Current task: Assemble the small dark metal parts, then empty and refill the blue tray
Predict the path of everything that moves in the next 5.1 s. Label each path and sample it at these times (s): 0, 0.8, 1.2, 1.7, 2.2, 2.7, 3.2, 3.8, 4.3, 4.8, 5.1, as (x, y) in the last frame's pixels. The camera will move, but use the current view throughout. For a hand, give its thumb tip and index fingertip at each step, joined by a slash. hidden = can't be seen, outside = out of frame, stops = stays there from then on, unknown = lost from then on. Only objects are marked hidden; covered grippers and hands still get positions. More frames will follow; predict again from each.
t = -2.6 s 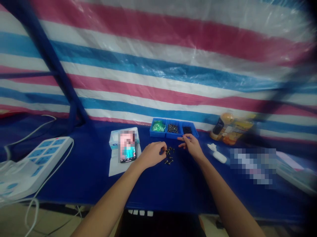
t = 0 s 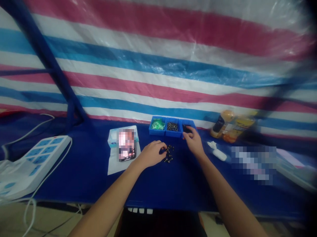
small dark metal part: hidden (170, 147) (168, 144) (169, 145) (169, 143) (180, 139) hidden hidden hidden hidden hidden
left hand: (166, 152)/(167, 150) (164, 149)/(165, 152) (167, 146)/(170, 143) (168, 146)/(169, 146) (167, 144)/(168, 143) (169, 145)/(169, 140) (166, 148)/(171, 146) (165, 147)/(168, 146) (168, 146)/(171, 143) (167, 150)/(172, 150) (167, 151)/(169, 150)

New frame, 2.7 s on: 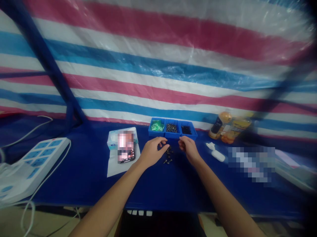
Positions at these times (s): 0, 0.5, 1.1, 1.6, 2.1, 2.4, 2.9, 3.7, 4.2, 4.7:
left hand: (168, 146)/(168, 141) (165, 149)/(170, 147) (164, 148)/(167, 147) (167, 147)/(170, 145) (166, 151)/(171, 151) (166, 152)/(168, 151) (168, 148)/(170, 147) (168, 146)/(170, 145) (168, 147)/(168, 148) (165, 152)/(168, 150)
right hand: (180, 137)/(180, 141) (173, 143)/(173, 143) (171, 147)/(170, 147) (170, 145)/(170, 150) (181, 136)/(182, 137) (174, 144)/(174, 145) (170, 147)/(168, 147) (171, 146)/(170, 146) (181, 136)/(181, 140) (175, 140)/(175, 142)

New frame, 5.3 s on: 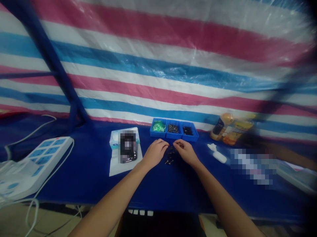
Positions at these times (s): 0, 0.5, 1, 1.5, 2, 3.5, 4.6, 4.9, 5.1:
small dark metal part: hidden hidden hidden hidden (168, 152) (171, 147) (171, 144) (173, 145) (178, 142)
left hand: (167, 146)/(170, 146) (171, 147)/(171, 147) (170, 146)/(170, 147) (167, 153)/(169, 152) (167, 151)/(168, 154) (171, 148)/(171, 147) (171, 147)/(173, 146) (171, 145)/(171, 142) (170, 144)/(170, 145)
right hand: (174, 144)/(173, 145) (172, 145)/(171, 149) (180, 139)/(180, 143) (180, 139)/(179, 140) (170, 154)/(170, 153) (171, 148)/(173, 147) (172, 146)/(170, 144) (174, 144)/(174, 148) (179, 139)/(179, 144)

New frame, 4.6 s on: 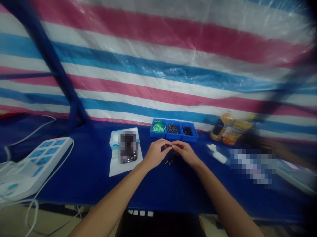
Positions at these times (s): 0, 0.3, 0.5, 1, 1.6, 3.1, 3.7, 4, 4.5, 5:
small dark metal part: (171, 145) (173, 146) (178, 142) hidden hidden hidden hidden hidden hidden hidden
left hand: (171, 147)/(173, 146) (171, 146)/(171, 143) (170, 145)/(170, 146) (173, 162)/(171, 159) (170, 160)/(170, 158) (173, 157)/(168, 156) stops
right hand: (172, 146)/(170, 145) (174, 144)/(174, 148) (179, 140)/(179, 145) (174, 147)/(174, 147) (174, 152)/(173, 149) (178, 147)/(176, 148) (177, 149)/(175, 148) (176, 148)/(177, 149) (177, 145)/(183, 150) (178, 147)/(179, 150)

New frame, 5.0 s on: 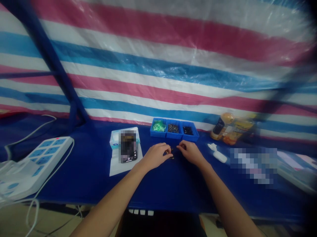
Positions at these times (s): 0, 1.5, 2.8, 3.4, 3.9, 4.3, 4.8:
left hand: (173, 155)/(170, 154) (172, 155)/(170, 154) (173, 154)/(170, 154) (172, 152)/(171, 151) (170, 149)/(170, 149) (166, 157)/(167, 154) (165, 154)/(169, 154)
right hand: (178, 147)/(180, 149) (178, 145)/(179, 147) (187, 136)/(187, 136) (173, 150)/(172, 152) (188, 134)/(187, 134) (175, 150)/(171, 147) (176, 151)/(174, 149)

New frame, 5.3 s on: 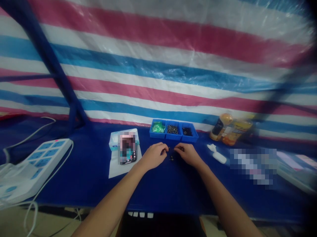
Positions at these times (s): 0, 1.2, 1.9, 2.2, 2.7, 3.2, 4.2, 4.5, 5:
small dark metal part: (174, 149) (171, 149) (172, 151) (171, 150) (170, 149) (171, 148) (182, 139) (188, 134) hidden
left hand: (165, 152)/(169, 152) (170, 151)/(171, 151) (172, 153)/(172, 151) (171, 152)/(171, 151) (170, 151)/(170, 151) (171, 150)/(170, 151) (164, 150)/(167, 148) (165, 151)/(168, 148) (165, 152)/(168, 149)
right hand: (175, 149)/(174, 150) (171, 150)/(171, 152) (173, 148)/(174, 153) (172, 149)/(172, 152) (172, 149)/(171, 151) (172, 149)/(171, 151) (182, 139)/(182, 139) (189, 136)/(188, 134) (185, 135)/(183, 134)

